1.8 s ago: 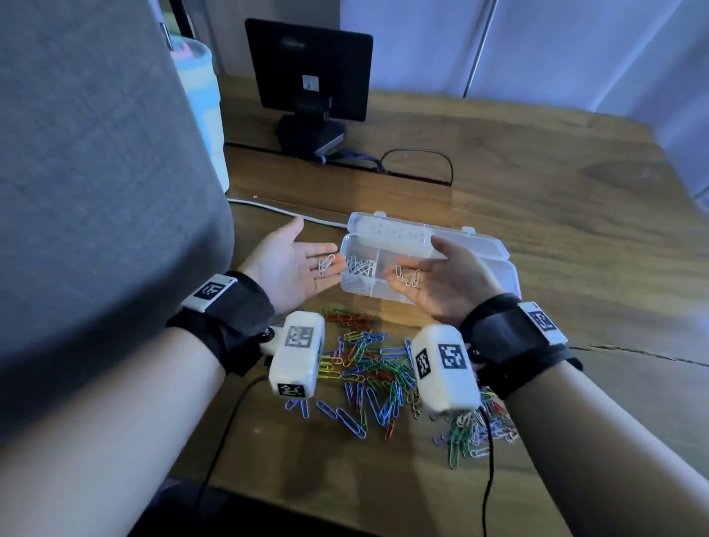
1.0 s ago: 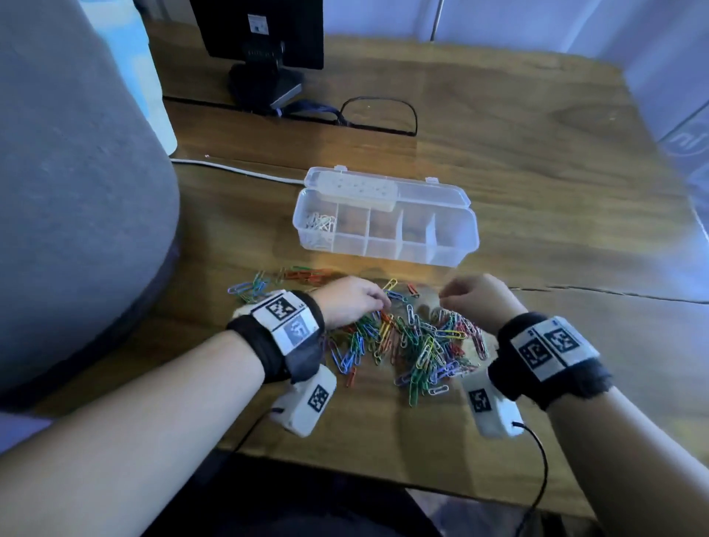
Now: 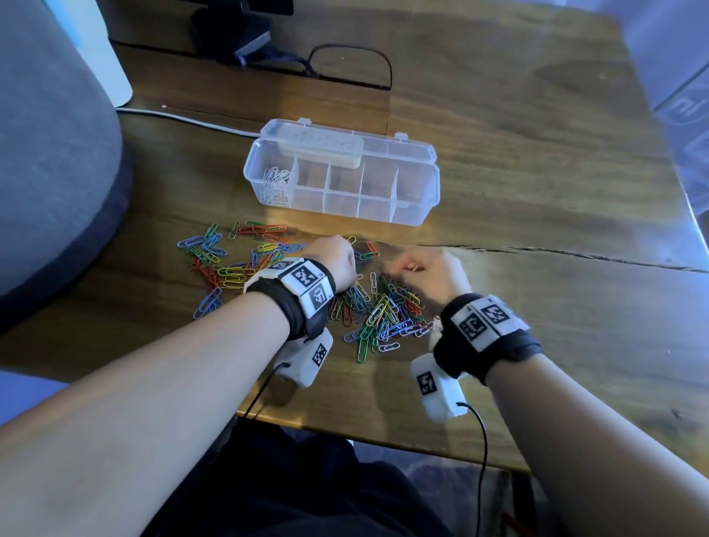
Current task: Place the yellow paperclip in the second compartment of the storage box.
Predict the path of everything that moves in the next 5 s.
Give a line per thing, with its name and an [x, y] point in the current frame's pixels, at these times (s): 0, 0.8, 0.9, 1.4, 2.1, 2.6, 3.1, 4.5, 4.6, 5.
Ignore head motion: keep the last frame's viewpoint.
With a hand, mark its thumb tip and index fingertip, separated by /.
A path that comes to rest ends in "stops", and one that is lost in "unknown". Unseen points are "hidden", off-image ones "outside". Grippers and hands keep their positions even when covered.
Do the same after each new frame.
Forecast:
bunch of white paperclips: hidden hidden [374, 278] [380, 273] [400, 272] [418, 287] [438, 303] [406, 316] [404, 317] [405, 305]
left hand: [353, 276]/[352, 281] [360, 264]/[358, 273] [361, 288]/[354, 286] [358, 293]/[357, 290] [360, 277]/[359, 275] [372, 266]/[358, 267] [367, 266]/[365, 278] [358, 294]/[364, 296] [369, 296]/[367, 299] [366, 304]/[363, 314]
right hand: [394, 270]/[392, 274] [375, 278]/[369, 263] [379, 280]/[368, 269] [384, 276]/[376, 267] [399, 272]/[399, 272] [413, 269]/[415, 282] [415, 283]/[418, 287] [405, 314]/[408, 320] [395, 320]/[390, 317] [405, 309]/[400, 315]

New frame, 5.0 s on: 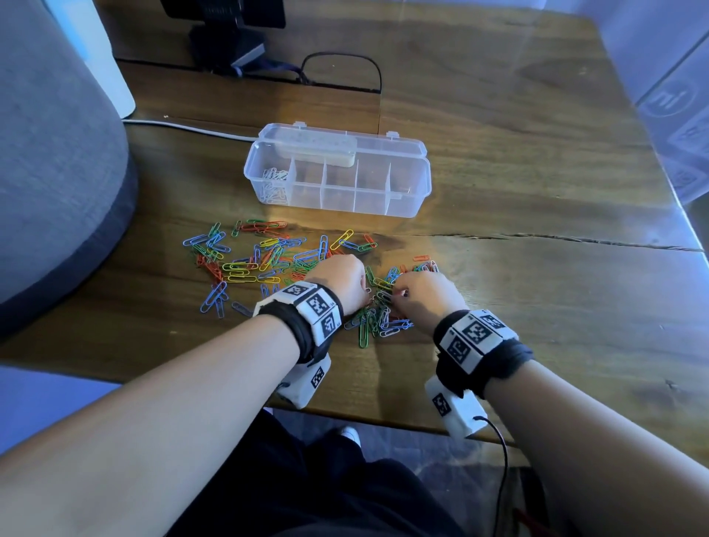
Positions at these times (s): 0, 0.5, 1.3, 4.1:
bunch of white paperclips: [403, 292] [432, 295] [360, 228] hidden
left hand: [366, 292]/[363, 302] [366, 287]/[365, 288] [286, 203]/[311, 213] unknown
right hand: [403, 295]/[399, 302] [405, 280]/[413, 277] [358, 209]/[353, 214] unknown

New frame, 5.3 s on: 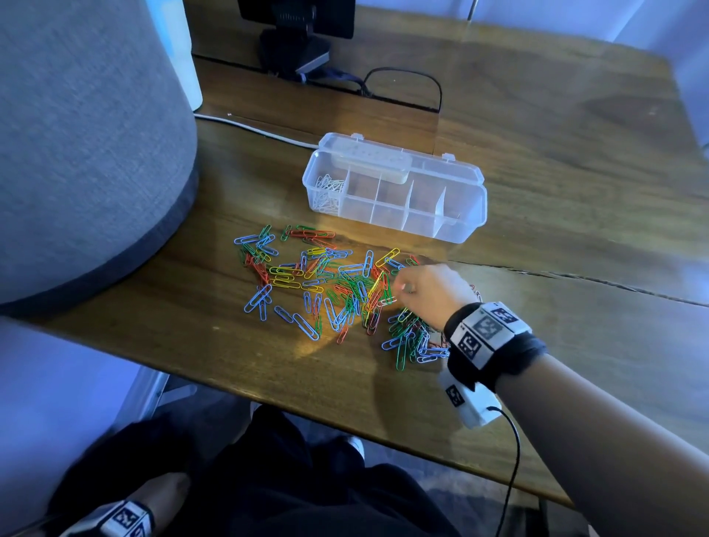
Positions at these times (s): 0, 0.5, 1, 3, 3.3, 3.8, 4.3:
bunch of white paperclips: hidden hidden hidden hidden [470, 359] [458, 350] [445, 340]

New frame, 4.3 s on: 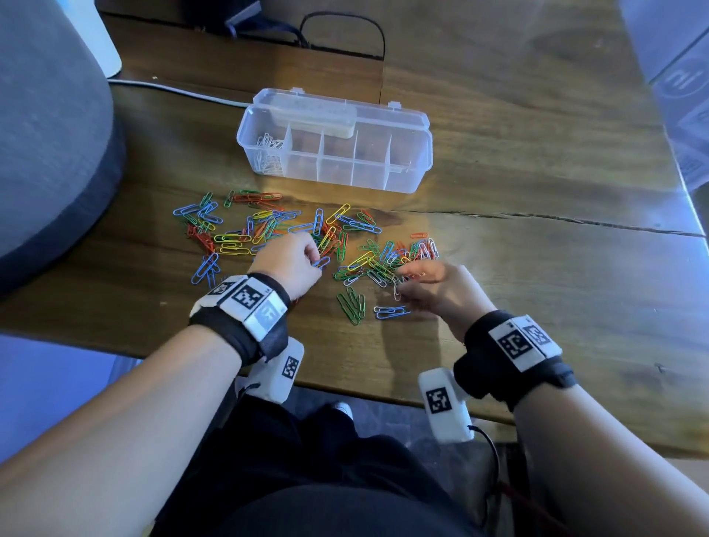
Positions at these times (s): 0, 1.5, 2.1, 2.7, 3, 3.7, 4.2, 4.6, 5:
bunch of white paperclips: [399, 288] [419, 288] [385, 282] [435, 281] [462, 280] [439, 296] [464, 302] hidden hidden
left hand: [318, 269]/[320, 266] [360, 277]/[356, 278] [354, 272]/[360, 269] [363, 264]/[366, 265] [359, 271]/[375, 279] [382, 298]/[378, 305] [353, 271]/[352, 270] [364, 271]/[360, 275] [374, 267]/[367, 273]
right hand: [400, 291]/[396, 277] [410, 264]/[403, 261] [376, 282]/[368, 274] [403, 267]/[406, 267] [459, 271]/[466, 267] [436, 295]/[434, 298] [458, 293]/[463, 293] [434, 298]/[433, 296] [416, 298]/[411, 290]

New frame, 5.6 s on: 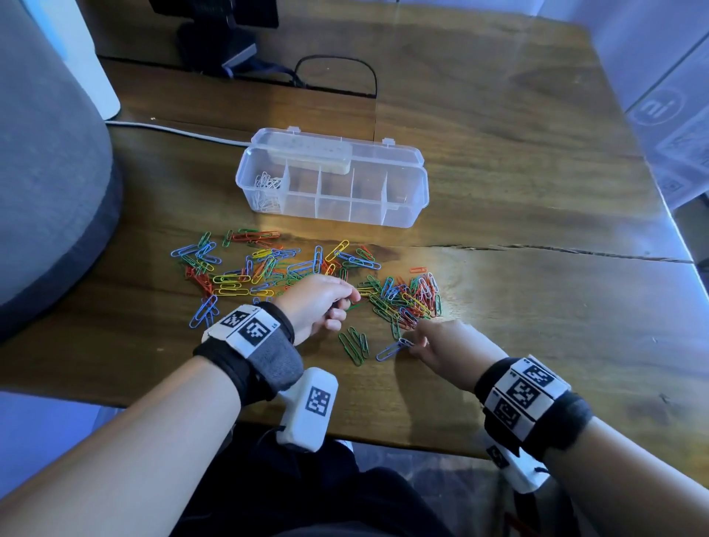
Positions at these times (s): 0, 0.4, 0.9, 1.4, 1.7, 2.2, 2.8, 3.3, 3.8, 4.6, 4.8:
bunch of white paperclips: hidden [266, 234] [245, 167] hidden hidden hidden hidden hidden hidden hidden hidden
bunch of white paperclips: hidden [361, 229] [283, 154] hidden hidden hidden hidden hidden hidden hidden hidden
left hand: [347, 292]/[355, 301] [260, 195]/[289, 215] [217, 83]/[254, 129] [242, 148]/[242, 158] [319, 251]/[331, 256] [347, 299]/[365, 292] [371, 279]/[375, 286] [396, 288]/[383, 293] [379, 280]/[377, 283] [367, 272]/[365, 277] [385, 280]/[379, 285]
right hand: [411, 340]/[418, 341] [347, 217]/[351, 216] [256, 135]/[256, 139] [284, 117]/[277, 133] [394, 241]/[392, 246] [435, 322]/[413, 309] [433, 284]/[432, 287] [437, 295]/[446, 289] [434, 289]/[431, 275] [408, 296]/[404, 296] [413, 287]/[416, 290]

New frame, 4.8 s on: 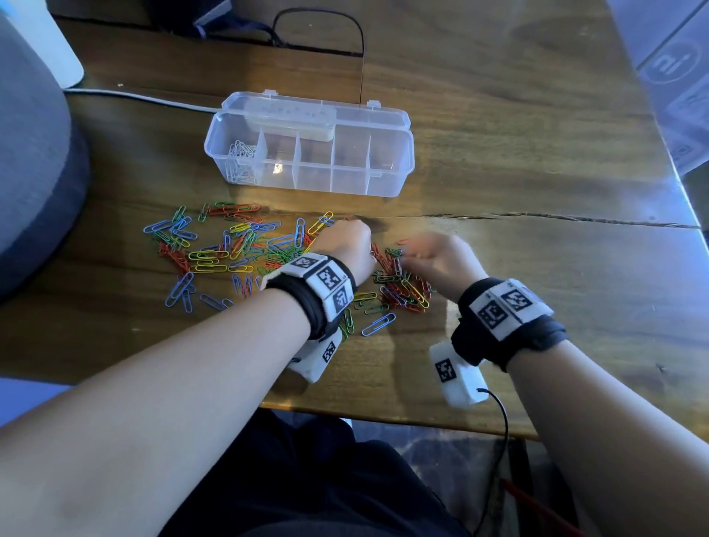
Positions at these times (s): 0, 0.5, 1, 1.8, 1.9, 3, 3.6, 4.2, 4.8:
bunch of white paperclips: hidden hidden hidden [455, 256] hidden hidden [437, 280] [424, 279] [269, 120]
left hand: [372, 253]/[365, 258] [368, 259]/[366, 265] [365, 241]/[384, 250] [385, 260]/[387, 265] [386, 257]/[385, 258] [384, 277]/[384, 282] [391, 284]/[389, 283] [306, 249]/[297, 237] [208, 107]/[203, 104]
right hand: [401, 260]/[404, 263] [420, 260]/[424, 262] [416, 254]/[421, 261] [444, 237]/[449, 240] [420, 253]/[421, 253] [411, 285]/[422, 291] [420, 285]/[422, 287] [418, 245]/[404, 262] [283, 67]/[250, 103]

